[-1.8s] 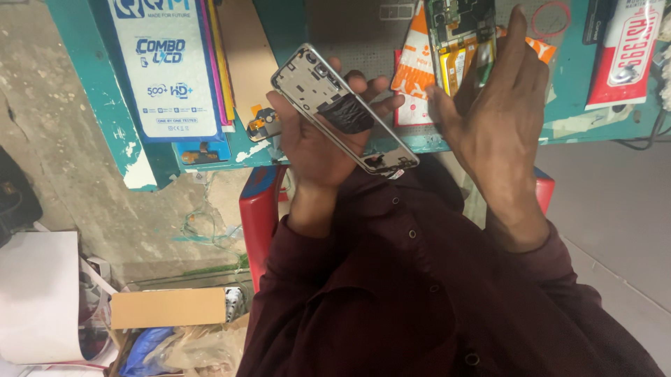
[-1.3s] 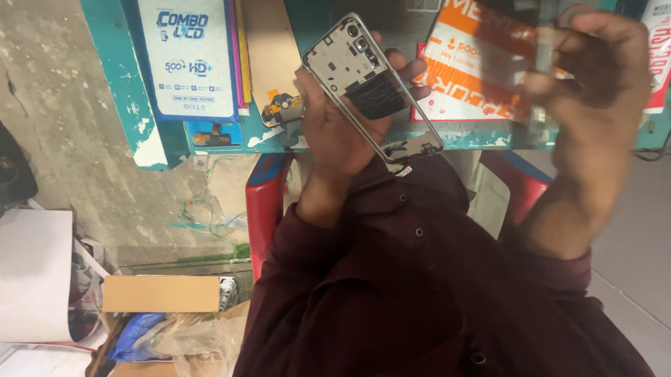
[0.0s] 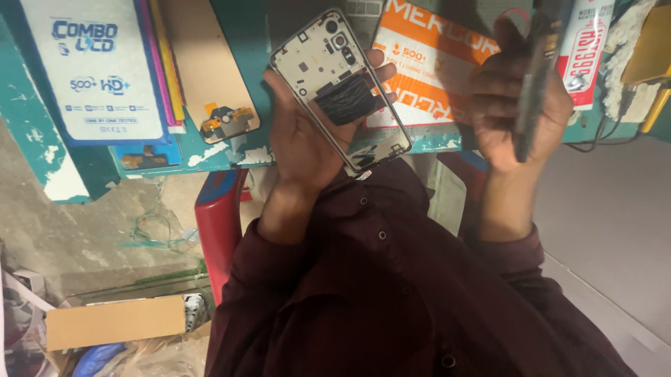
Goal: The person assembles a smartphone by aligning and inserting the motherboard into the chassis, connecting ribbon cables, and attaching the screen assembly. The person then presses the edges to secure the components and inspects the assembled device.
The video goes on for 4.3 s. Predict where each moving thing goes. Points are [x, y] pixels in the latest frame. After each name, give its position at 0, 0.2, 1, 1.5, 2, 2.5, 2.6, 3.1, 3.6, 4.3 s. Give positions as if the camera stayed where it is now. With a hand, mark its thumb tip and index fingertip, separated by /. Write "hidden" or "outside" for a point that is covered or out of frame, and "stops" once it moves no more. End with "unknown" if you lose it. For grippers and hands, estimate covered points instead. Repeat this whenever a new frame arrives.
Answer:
silver phone chassis frame: [340, 93] [346, 90] [346, 92] [362, 93] [358, 93] [360, 97] [360, 97] [377, 82] [376, 78] [361, 83]
phone screen assembly with pink lettering: [538, 75] [574, 63] [511, 78] [400, 95] [385, 91] [381, 91] [380, 92] [376, 95] [364, 98] [353, 93]
left hand: [262, 78]/[342, 49] [267, 77]/[351, 50] [273, 73]/[354, 48] [314, 56]/[386, 47] [317, 54]/[384, 46] [320, 53]/[386, 46] [321, 52]/[389, 45] [315, 52]/[390, 43] [307, 54]/[387, 36] [287, 61]/[376, 39]
right hand: [555, 60]/[503, 35] [573, 62]/[524, 28] [542, 72]/[522, 40] [417, 112]/[441, 64] [389, 109]/[412, 63] [385, 114]/[407, 68] [383, 114]/[407, 68] [385, 113]/[412, 74] [376, 119]/[380, 81] [396, 107]/[410, 82]

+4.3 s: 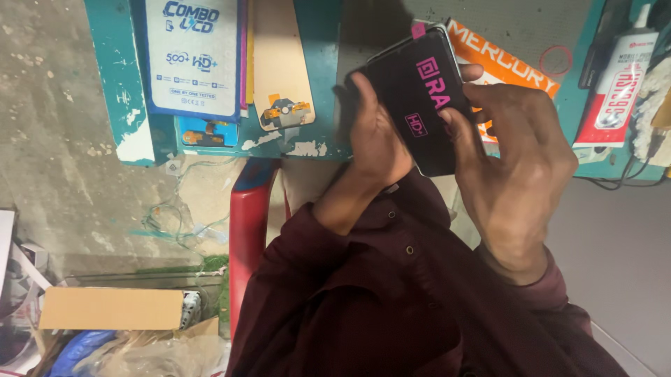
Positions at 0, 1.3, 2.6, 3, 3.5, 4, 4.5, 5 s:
silver phone chassis frame: [421, 96] [433, 96] [427, 155] [415, 214] [427, 225] [427, 230] [426, 227] [415, 207]
phone screen assembly with pink lettering: [417, 103] [421, 95] [417, 159] [416, 228] [428, 246] [424, 248] [424, 245] [415, 217]
left hand: [352, 72]/[437, 63] [370, 56]/[427, 73] [389, 131]/[425, 108] [408, 202]/[425, 190] [412, 231]/[428, 210] [407, 226]/[427, 218] [404, 222]/[423, 217] [390, 177]/[417, 178]
right hand: [453, 119]/[474, 97] [468, 126]/[461, 105] [460, 217]/[458, 194] [475, 218]/[476, 186] [458, 225]/[453, 215] [453, 229]/[448, 216] [451, 228]/[445, 214] [443, 238]/[437, 203]

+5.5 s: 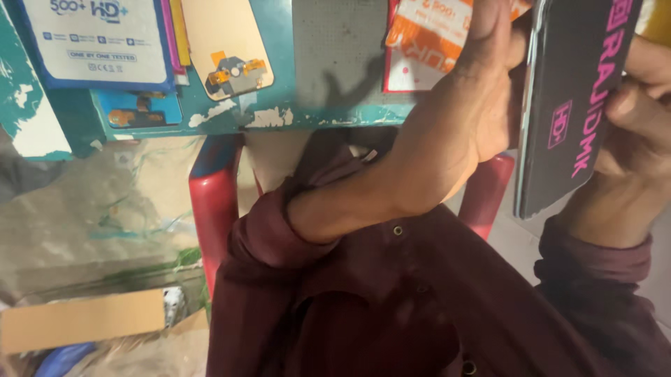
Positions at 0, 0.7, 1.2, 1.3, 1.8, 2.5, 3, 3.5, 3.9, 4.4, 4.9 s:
silver phone chassis frame: [533, 92] [629, 73] [625, 57] [619, 60] [591, 65] [493, 78] [396, 220] [375, 239] [369, 248] [380, 257] [388, 258]
phone screen assembly with pink lettering: [577, 89] [658, 77] [656, 67] [651, 69] [624, 79] [516, 94] [399, 241] [379, 256] [372, 260] [381, 263] [390, 261]
left hand: [475, 17]/[562, 23] [564, 155]/[588, 79] [578, 145]/[566, 93] [576, 143]/[565, 95] [552, 132]/[550, 103] [424, 172]/[431, 127] [341, 241]/[354, 226] [337, 248]/[348, 236] [333, 252]/[343, 241] [354, 264]/[366, 240] [377, 265]/[380, 249]
right hand: [618, 101]/[573, 56] outside/[663, 35] outside/[658, 34] outside/[654, 41] [664, 102]/[644, 68] [524, 140]/[528, 98] [499, 215]/[438, 198] [418, 236]/[411, 228] [412, 247]/[407, 233] [415, 275]/[401, 254] [411, 269]/[405, 256]

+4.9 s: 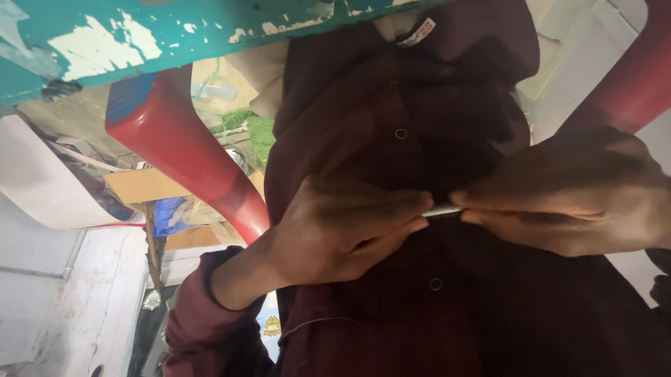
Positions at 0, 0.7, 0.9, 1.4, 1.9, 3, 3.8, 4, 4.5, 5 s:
silver phone chassis frame: [440, 212] [442, 215] [441, 198] [440, 192] [435, 191] [442, 194] [434, 218] [434, 218] [431, 199] [441, 209]
phone screen assembly with pink lettering: [442, 218] [442, 221] [441, 206] [438, 209] [433, 206] [436, 214] [435, 227] [435, 227] [431, 214] [442, 218]
left hand: [418, 229]/[423, 208] [407, 233]/[416, 208] [406, 211]/[416, 194] [410, 202]/[420, 192] [409, 200]/[415, 195] [400, 204]/[406, 194] [396, 233]/[410, 214] [398, 232]/[411, 214] [384, 211]/[396, 197] [390, 220]/[403, 207]
right hand: [481, 221]/[472, 204] [505, 216]/[485, 200] [500, 201]/[479, 184] [492, 198]/[470, 178] [484, 194]/[483, 191] [538, 189]/[511, 174] [517, 210]/[506, 194] [530, 221]/[532, 216] [507, 181]/[508, 167] [519, 195]/[521, 181]

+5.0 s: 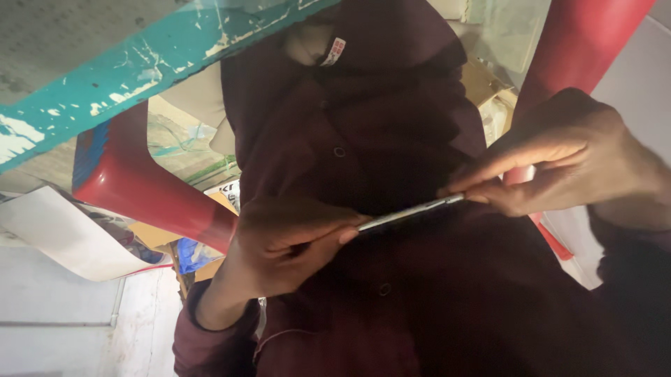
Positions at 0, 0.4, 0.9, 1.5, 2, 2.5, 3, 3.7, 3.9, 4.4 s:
silver phone chassis frame: [396, 217] [400, 224] [401, 224] [397, 219] [394, 216] [414, 200] [414, 214] [405, 203] stops
phone screen assembly with pink lettering: [398, 225] [403, 231] [403, 231] [399, 226] [396, 225] [417, 212] [416, 221] [409, 216] stops
left hand: [350, 234]/[358, 220] [359, 240]/[367, 221] [361, 242]/[366, 224] [358, 238]/[362, 225] [349, 238]/[357, 224] [340, 231]/[353, 215] [351, 245]/[358, 235] [336, 237]/[321, 239] [333, 233]/[329, 235] [335, 229]/[355, 214]
right hand: [476, 190]/[470, 178] [486, 220]/[450, 208] [478, 208]/[482, 213] [478, 207]/[451, 207] [496, 203]/[468, 185] [500, 197]/[470, 177] [494, 196]/[463, 176] [492, 195]/[459, 173] [491, 193]/[456, 171] [505, 188]/[466, 168]

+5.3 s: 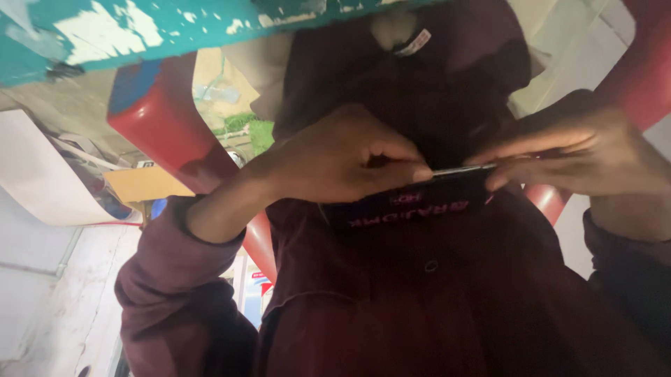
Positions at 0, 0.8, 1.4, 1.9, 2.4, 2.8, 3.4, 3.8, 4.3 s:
silver phone chassis frame: [440, 172] [540, 1] hidden hidden hidden hidden hidden hidden hidden
phone screen assembly with pink lettering: [411, 204] [551, 28] hidden hidden hidden hidden hidden hidden hidden
left hand: [423, 176]/[419, 178] outside unknown
right hand: [509, 173]/[494, 155] outside unknown

